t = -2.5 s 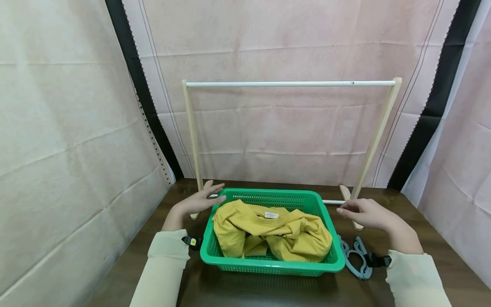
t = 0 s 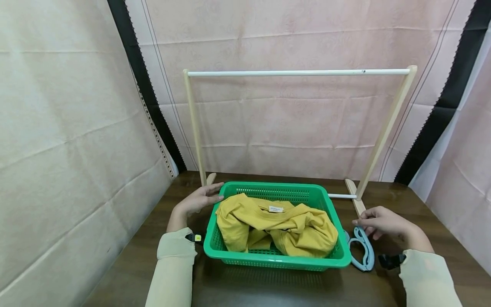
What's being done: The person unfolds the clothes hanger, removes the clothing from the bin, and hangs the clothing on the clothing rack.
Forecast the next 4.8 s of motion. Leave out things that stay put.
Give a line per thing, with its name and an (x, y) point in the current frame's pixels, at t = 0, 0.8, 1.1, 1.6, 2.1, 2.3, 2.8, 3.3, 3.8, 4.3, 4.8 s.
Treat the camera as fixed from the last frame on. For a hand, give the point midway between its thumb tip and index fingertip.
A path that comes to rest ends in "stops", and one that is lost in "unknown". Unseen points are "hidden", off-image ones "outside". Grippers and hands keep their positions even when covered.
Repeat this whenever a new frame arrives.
blue folding clothes hanger: (364, 253) (342, 186) (315, 180) (296, 187) (291, 189) (291, 189) (283, 195) (278, 201) stops
left hand: (222, 190) (223, 190) (223, 189) (222, 189) (221, 173) (241, 171) (267, 178) (269, 184) (262, 183) (254, 187) (251, 188)
right hand: (356, 225) (358, 169) (330, 160) (308, 166) (302, 169) (301, 169) (291, 174) (286, 180) (286, 185) (289, 184) (293, 181)

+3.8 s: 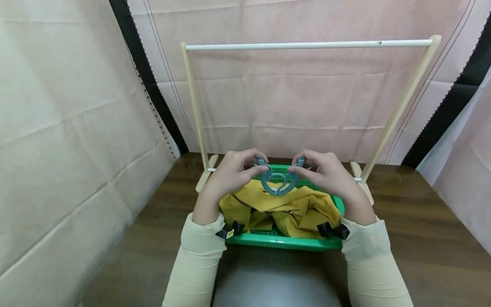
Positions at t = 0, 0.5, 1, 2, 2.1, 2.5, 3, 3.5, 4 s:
left hand: (265, 168) (257, 172) (253, 173) (249, 175) (248, 174) (249, 173) (248, 174) (248, 175) (246, 177)
right hand: (290, 170) (293, 169) (298, 165) (304, 160) (304, 164) (299, 178) (300, 179) (307, 174) (309, 171)

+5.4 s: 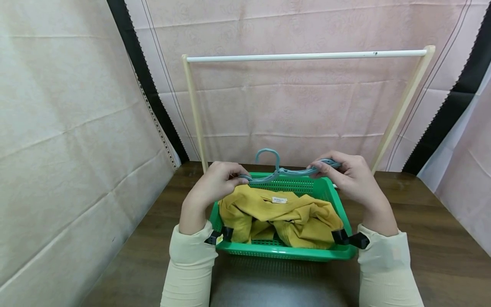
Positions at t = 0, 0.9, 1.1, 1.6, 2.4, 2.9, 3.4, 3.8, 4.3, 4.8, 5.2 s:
blue folding clothes hanger: (277, 172) (276, 161) (280, 162) (283, 168) stops
left hand: (247, 181) (248, 177) (249, 178) (253, 180) (250, 180) (248, 180) (243, 176) (247, 177) (254, 180) (248, 171) (236, 155)
right hand: (313, 166) (309, 169) (305, 172) (296, 177) stops

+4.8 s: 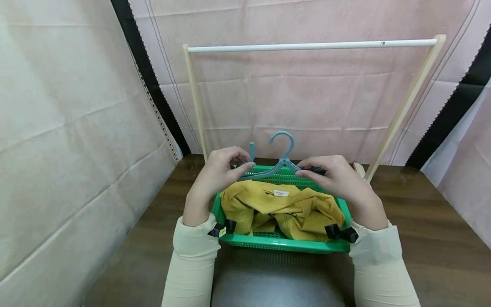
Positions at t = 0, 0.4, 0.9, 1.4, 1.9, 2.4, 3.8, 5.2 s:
blue folding clothes hanger: (284, 162) (285, 161) (287, 159) (294, 154) (295, 150) (285, 157) (274, 156) (270, 156)
left hand: (250, 165) (238, 149) (229, 141) (226, 148) (234, 157) (261, 170) (256, 171) (250, 171)
right hand: (297, 175) (297, 173) (298, 173) (305, 167) (306, 165) (297, 170) (306, 169) (323, 159)

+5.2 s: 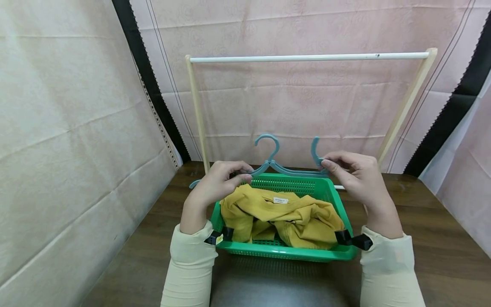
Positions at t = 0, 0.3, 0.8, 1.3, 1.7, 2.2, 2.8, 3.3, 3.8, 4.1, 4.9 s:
blue folding clothes hanger: (270, 162) (267, 160) (265, 161) (278, 171) (277, 169) (275, 167) (271, 157) (273, 160) (292, 172) (299, 178) (321, 175)
left hand: (250, 176) (248, 176) (248, 176) (258, 182) (257, 180) (255, 178) (252, 171) (254, 174) (272, 183) (279, 188) (252, 181)
right hand: (322, 165) (326, 164) (322, 167) (302, 169) (302, 168) (308, 165) (314, 164) (312, 166) (294, 178) (294, 181) (317, 176)

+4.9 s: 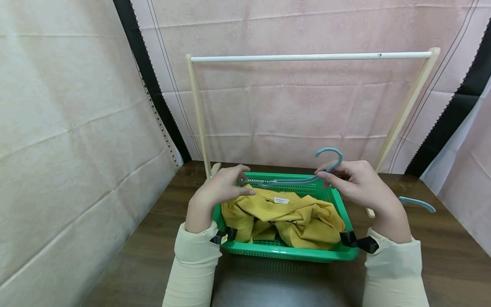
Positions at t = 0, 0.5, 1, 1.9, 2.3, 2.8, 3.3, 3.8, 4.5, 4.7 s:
blue folding clothes hanger: (322, 175) (331, 175) (343, 178) (339, 181) (333, 179) (331, 176) (325, 174) (316, 177) (325, 179) (318, 178)
left hand: (253, 180) (249, 190) (246, 191) (249, 188) (253, 187) (255, 187) (256, 185) (258, 184) (246, 161) (255, 165)
right hand: (318, 176) (327, 176) (339, 178) (335, 181) (329, 180) (329, 179) (323, 176) (315, 179) (321, 180) (315, 180)

